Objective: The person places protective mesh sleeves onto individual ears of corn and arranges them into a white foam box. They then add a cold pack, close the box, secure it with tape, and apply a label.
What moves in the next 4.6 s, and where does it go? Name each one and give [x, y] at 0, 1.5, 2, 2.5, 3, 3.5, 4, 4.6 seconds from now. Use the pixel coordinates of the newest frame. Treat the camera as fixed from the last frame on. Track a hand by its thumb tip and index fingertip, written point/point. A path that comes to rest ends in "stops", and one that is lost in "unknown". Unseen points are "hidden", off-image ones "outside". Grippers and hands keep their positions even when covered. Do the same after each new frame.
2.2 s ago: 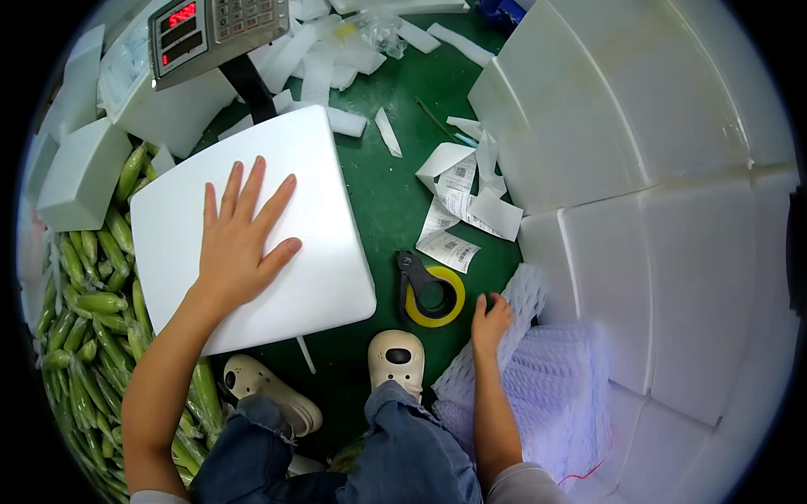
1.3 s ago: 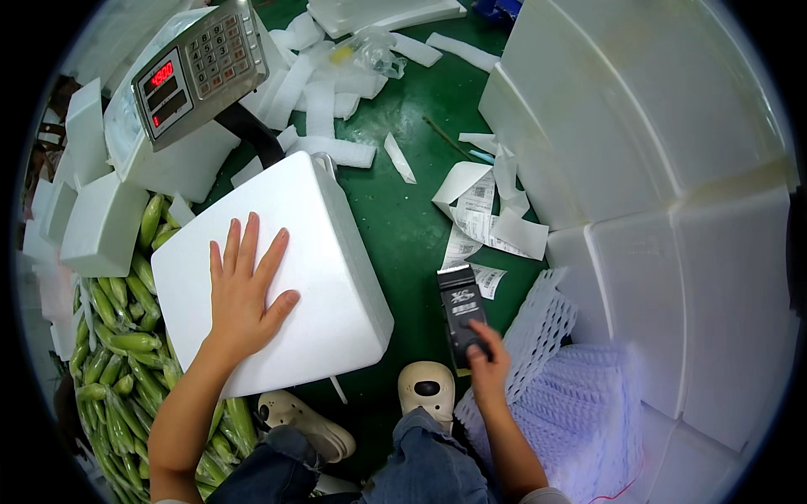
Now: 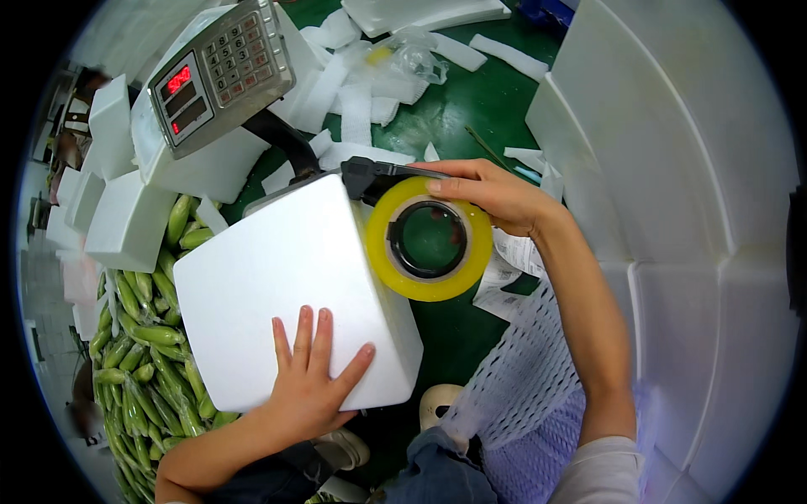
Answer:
white foam box with lid: [293, 300] [261, 317] [244, 332] [258, 315] [251, 317] [256, 322] [271, 307] [248, 312]
black tape dispenser with yellow tape roll: [424, 233] [374, 192] [466, 353] [413, 446] [367, 184] [429, 409] [442, 370] [398, 209]
left hand: [347, 411]/[368, 346] [345, 428]/[333, 374] [342, 400]/[297, 342] [254, 447]/[280, 426] [351, 383]/[325, 306] [348, 376]/[317, 297] [230, 406]/[261, 413] [341, 397]/[302, 331]
right hand: [433, 171]/[414, 172] [363, 150]/[358, 164] [462, 327]/[450, 295] [429, 439]/[419, 404] [340, 132]/[353, 155] [449, 401]/[440, 363] [449, 347]/[439, 311] [384, 164]/[378, 171]

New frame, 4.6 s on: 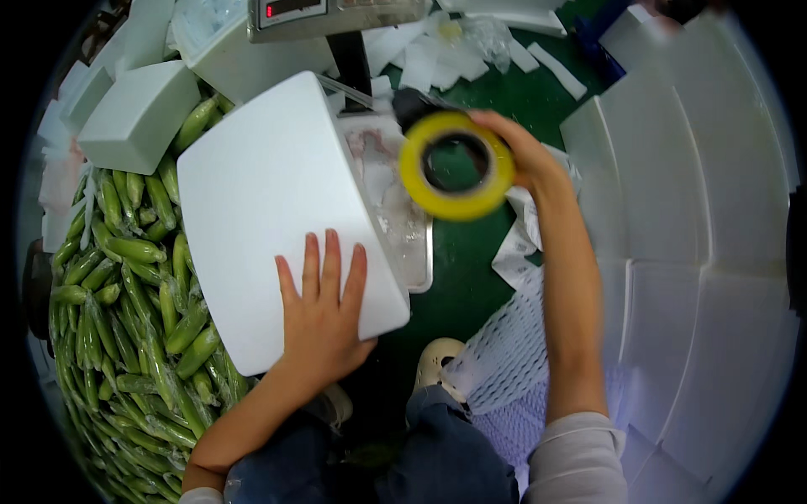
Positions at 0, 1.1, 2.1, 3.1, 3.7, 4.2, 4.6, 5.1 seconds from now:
white foam box with lid: [288, 224] [284, 194] [305, 228] [330, 240] [295, 248] [305, 243] [291, 242] [291, 242]
black tape dispenser with yellow tape roll: [454, 160] [457, 256] [497, 347] hidden [412, 305] [500, 353] [432, 392] [483, 369]
left hand: [366, 333]/[356, 249] [378, 280]/[371, 214] [363, 377]/[373, 364] [247, 250]/[263, 238] [165, 247]/[170, 241] [218, 243]/[215, 220] [343, 330]/[386, 350] [151, 139]/[156, 155]
right hand: [474, 115]/[454, 122] [487, 220]/[473, 215] [538, 340]/[530, 325] [451, 249]/[469, 237] [427, 290]/[437, 271] [531, 397]/[535, 341] [477, 459]/[470, 411] [518, 429]/[514, 377]

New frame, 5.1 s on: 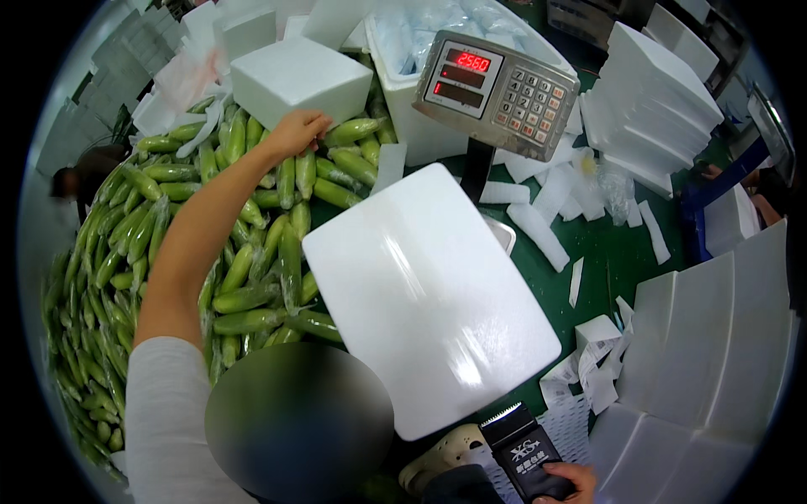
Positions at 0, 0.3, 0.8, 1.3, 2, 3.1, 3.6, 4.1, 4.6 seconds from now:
white foam box with lid: [429, 300] [431, 296] [432, 285] [481, 336] [438, 294] [450, 330] [433, 320] [433, 320] [448, 324]
black tape dispenser with yellow tape roll: [525, 456] [514, 449] [516, 454] [510, 448] [514, 403] [504, 449] [480, 470] [499, 445] [493, 452]
left hand: [335, 127]/[330, 143] [389, 215]/[389, 218] [400, 191]/[399, 187] [432, 339]/[468, 282] [425, 382]/[453, 369] [416, 279]/[427, 236] [454, 413]/[452, 428] [392, 246]/[392, 249] [412, 253]/[409, 245]
right hand: outside/[542, 469] [520, 485]/[528, 460] [521, 485]/[529, 461] [521, 469]/[522, 452] [540, 389]/[535, 382] [496, 487]/[503, 466] outside/[511, 485] [503, 485]/[512, 456] [502, 475]/[507, 457]

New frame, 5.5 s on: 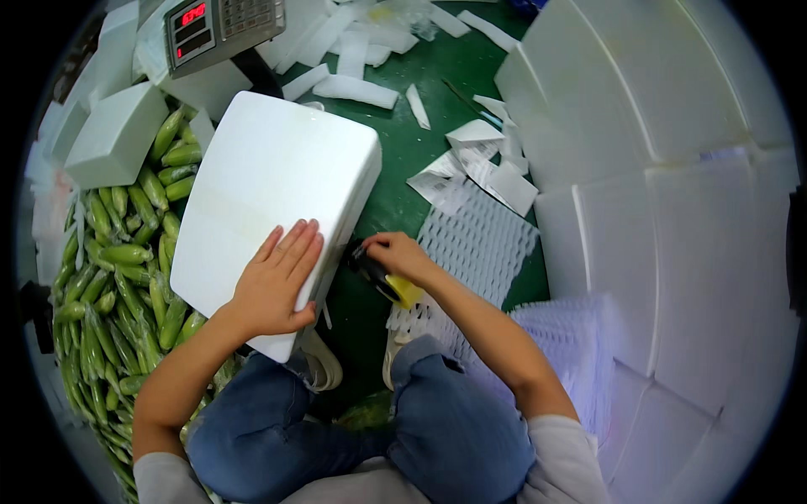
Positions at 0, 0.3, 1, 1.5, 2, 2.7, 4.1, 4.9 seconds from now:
white foam box with lid: [277, 217] [266, 221] [304, 227] [277, 209] [280, 202] [272, 203] stops
black tape dispenser with yellow tape roll: [383, 275] [460, 258] [483, 277] stops
strip of shipping labels on backing paper: [474, 166] [474, 166] [474, 166] [474, 166] [458, 160] [550, 113] [561, 199] [484, 138]
left hand: [308, 304]/[317, 237] [307, 303]/[317, 235] [219, 202]/[208, 187] [214, 164]/[217, 136] [236, 155]/[246, 125] [510, 157]/[512, 134] [435, 314]/[441, 321] [495, 259]/[514, 270]
right hand: [373, 251]/[367, 245] [437, 281]/[431, 261] [360, 254]/[347, 254] [448, 193]/[444, 205] [483, 145]/[489, 147] [595, 95]/[579, 84] [592, 121]/[580, 96] [538, 217]/[507, 212]

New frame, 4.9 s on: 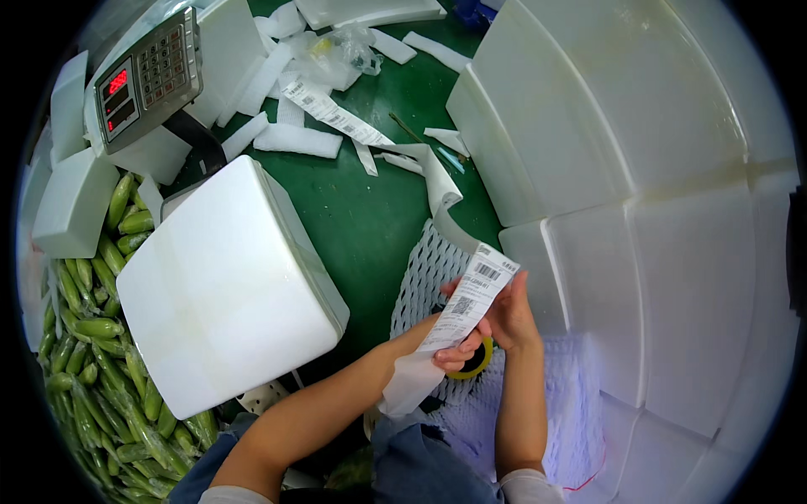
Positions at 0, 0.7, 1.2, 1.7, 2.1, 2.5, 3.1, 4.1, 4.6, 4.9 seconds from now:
white foam box with lid: [230, 287] [230, 287] [230, 287] [230, 287] [230, 287] [230, 287] [224, 300] [214, 283] [215, 280] [226, 288]
strip of shipping labels on backing paper: [435, 189] [418, 217] [402, 230] [385, 222] [387, 226] [458, 216] [439, 193] stops
single printed shipping label: [464, 309] [417, 327] [396, 363] [347, 363] [347, 368] [104, 358] [177, 305] [179, 299] stops
left hand: [462, 321]/[484, 331] [428, 296]/[434, 264] [375, 307]/[372, 275] [341, 323]/[334, 305] [339, 330]/[334, 315] [105, 315]/[95, 308] [209, 273]/[169, 222] [200, 303]/[183, 266] [170, 361]/[173, 344] [171, 368]/[176, 353]
right hand: [506, 268]/[471, 266] [465, 279]/[461, 240] [406, 278]/[431, 282] [376, 306]/[398, 297] [364, 314]/[397, 309] [490, 182]/[506, 191] [305, 327]/[286, 300] [298, 303]/[282, 281] [298, 299]/[303, 244] [340, 275]/[337, 247]

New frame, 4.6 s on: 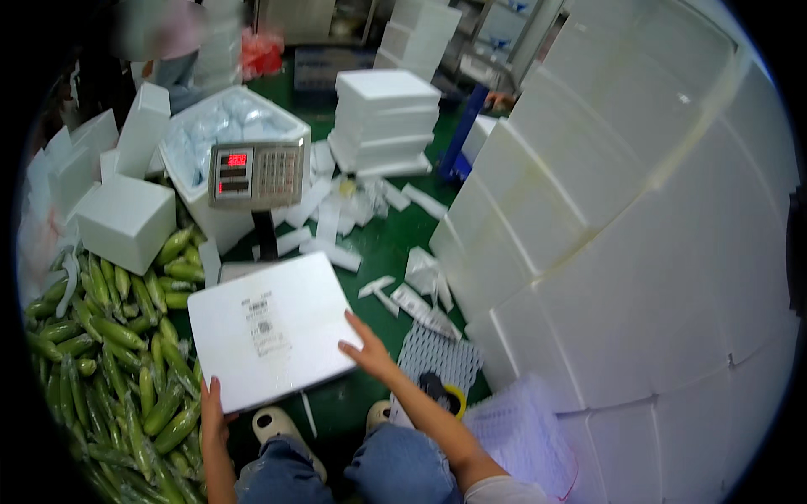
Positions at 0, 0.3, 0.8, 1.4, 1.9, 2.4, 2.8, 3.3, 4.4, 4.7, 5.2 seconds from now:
strip of shipping labels on backing paper: [424, 300] [424, 300] [424, 300] [424, 300] [424, 300] [416, 302] [485, 258] [470, 404] [444, 356] stops
left hand: [213, 379]/[209, 373] [209, 387]/[207, 382] [325, 301]/[325, 259] [466, 261]/[455, 270] [475, 265]/[455, 268] [373, 228]/[378, 227] [160, 426]/[160, 413] [260, 459]/[260, 443] [292, 445]/[288, 442] [291, 443]/[288, 439] [282, 429]/[278, 443]
right hand: [339, 346]/[347, 314] [368, 335]/[363, 322] [472, 309]/[467, 310] [477, 308]/[466, 314] [469, 300]/[463, 306] [420, 321]/[426, 294] [485, 295]/[509, 275] [491, 397]/[493, 394] [402, 363]/[412, 364] [389, 397]/[394, 385] [382, 398]/[387, 378]

